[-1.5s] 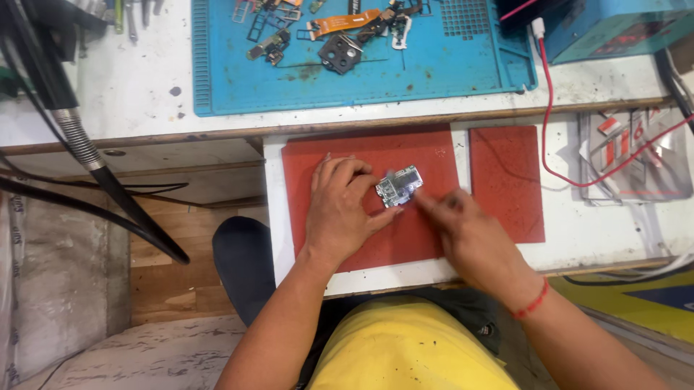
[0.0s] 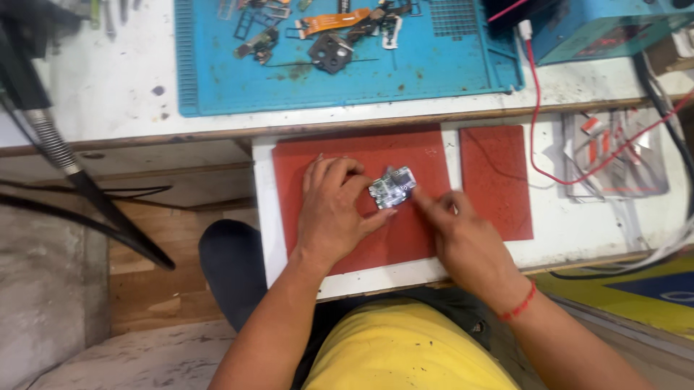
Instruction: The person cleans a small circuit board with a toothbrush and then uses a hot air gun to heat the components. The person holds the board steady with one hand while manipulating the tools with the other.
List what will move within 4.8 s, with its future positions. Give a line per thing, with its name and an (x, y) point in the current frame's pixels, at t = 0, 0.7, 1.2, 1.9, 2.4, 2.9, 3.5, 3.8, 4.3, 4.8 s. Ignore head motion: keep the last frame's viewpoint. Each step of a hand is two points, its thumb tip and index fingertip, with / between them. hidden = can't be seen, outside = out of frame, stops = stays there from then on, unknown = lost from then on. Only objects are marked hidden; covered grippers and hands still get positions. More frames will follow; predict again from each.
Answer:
purple toothbrush: (414, 196) (412, 203) (415, 211) (420, 209) (411, 199) (426, 186) (424, 191) (426, 188) (411, 205) (424, 187)
right hand: (444, 229)/(419, 193) (445, 238)/(418, 200) (446, 240)/(414, 201) (437, 231)/(419, 195) (440, 225)/(412, 191) (450, 220)/(430, 185) (449, 224)/(427, 186) (448, 221)/(428, 183) (437, 230)/(410, 197) (447, 215)/(424, 184)

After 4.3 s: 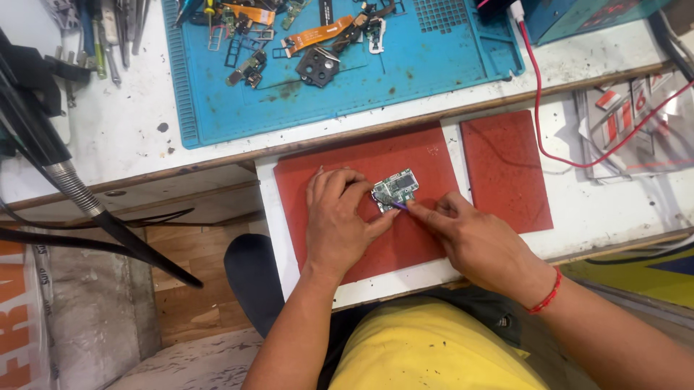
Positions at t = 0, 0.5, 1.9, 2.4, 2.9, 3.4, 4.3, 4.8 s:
purple toothbrush: (411, 210) (422, 190) (425, 191) (417, 208) (419, 198) (422, 216) (395, 219) (395, 272)
left hand: (391, 213)/(370, 191) (396, 217)/(373, 192) (399, 221)/(367, 199) (400, 221)/(371, 202) (398, 220)/(367, 200) (390, 218)/(366, 190) (412, 246)/(407, 224) (389, 255)/(403, 281)
right hand: (439, 233)/(409, 202) (448, 216)/(422, 187) (450, 221)/(428, 184) (438, 227)/(415, 197) (446, 223)/(418, 191) (447, 236)/(420, 203) (423, 256)/(405, 215) (417, 243)/(404, 211)

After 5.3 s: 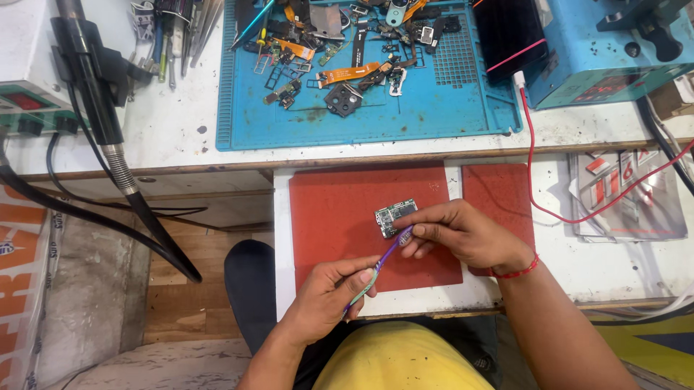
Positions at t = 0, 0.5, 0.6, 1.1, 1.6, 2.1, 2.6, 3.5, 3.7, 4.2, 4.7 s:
purple toothbrush: (374, 273) (370, 266) (362, 259) (370, 221) (352, 223) (359, 234) (357, 230) (366, 240) (351, 238) (363, 248) (365, 252)
small green circuit board: (396, 218) (396, 218) (396, 219) (387, 212) (387, 213) (387, 219) (384, 216) (387, 221) (387, 222) (384, 220) (381, 218)
left hand: (369, 273)/(383, 260) (360, 275)/(376, 259) (360, 276)/(363, 256) (363, 241)/(364, 229) (353, 242)/(353, 233) (357, 251)/(358, 243) (353, 247)/(355, 238) (359, 260)/(360, 248) (349, 256)/(349, 249) (352, 265)/(355, 248) (354, 264)/(357, 252)
right hand: (417, 229)/(396, 225) (408, 223)/(399, 212) (415, 234)/(408, 197) (398, 234)/(409, 205) (406, 226)/(408, 205) (404, 229)/(402, 205) stops

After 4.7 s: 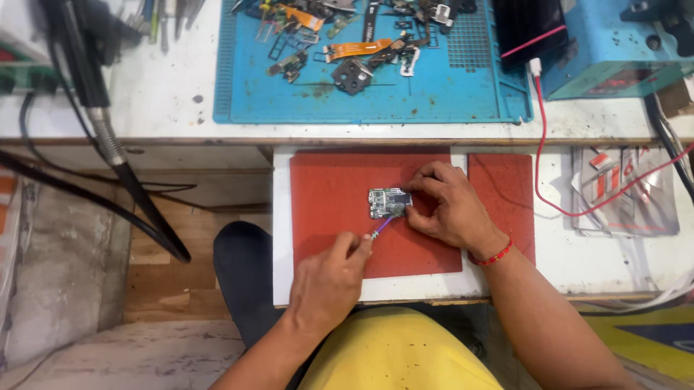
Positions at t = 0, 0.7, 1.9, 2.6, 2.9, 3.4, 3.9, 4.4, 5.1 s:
purple toothbrush: (373, 236) (369, 230) (357, 230) (365, 229) (365, 230) (358, 218) (355, 218) (365, 227) (362, 232)
left hand: (362, 248)/(365, 236) (355, 247)/(361, 235) (352, 250)/(350, 236) (352, 249)/(358, 234) (353, 246)/(357, 234) (354, 236)/(357, 226) (351, 241)/(352, 228) (361, 247)/(360, 233) (356, 253)/(359, 239)

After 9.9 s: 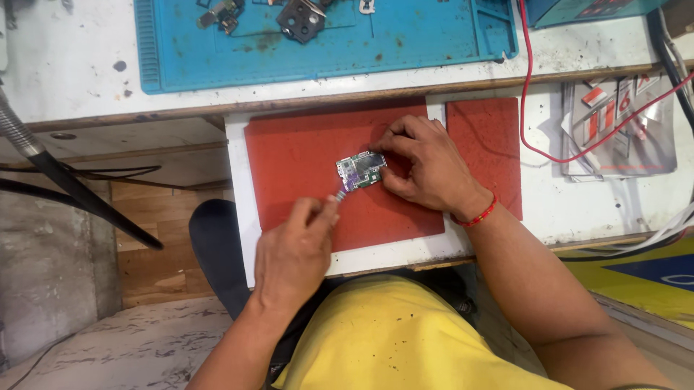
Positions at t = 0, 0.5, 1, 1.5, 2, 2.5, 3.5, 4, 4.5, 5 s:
purple toothbrush: (339, 196) (345, 205) (338, 200) (330, 193) (350, 205) (344, 209) (331, 194) (337, 200) (349, 206) (343, 204)

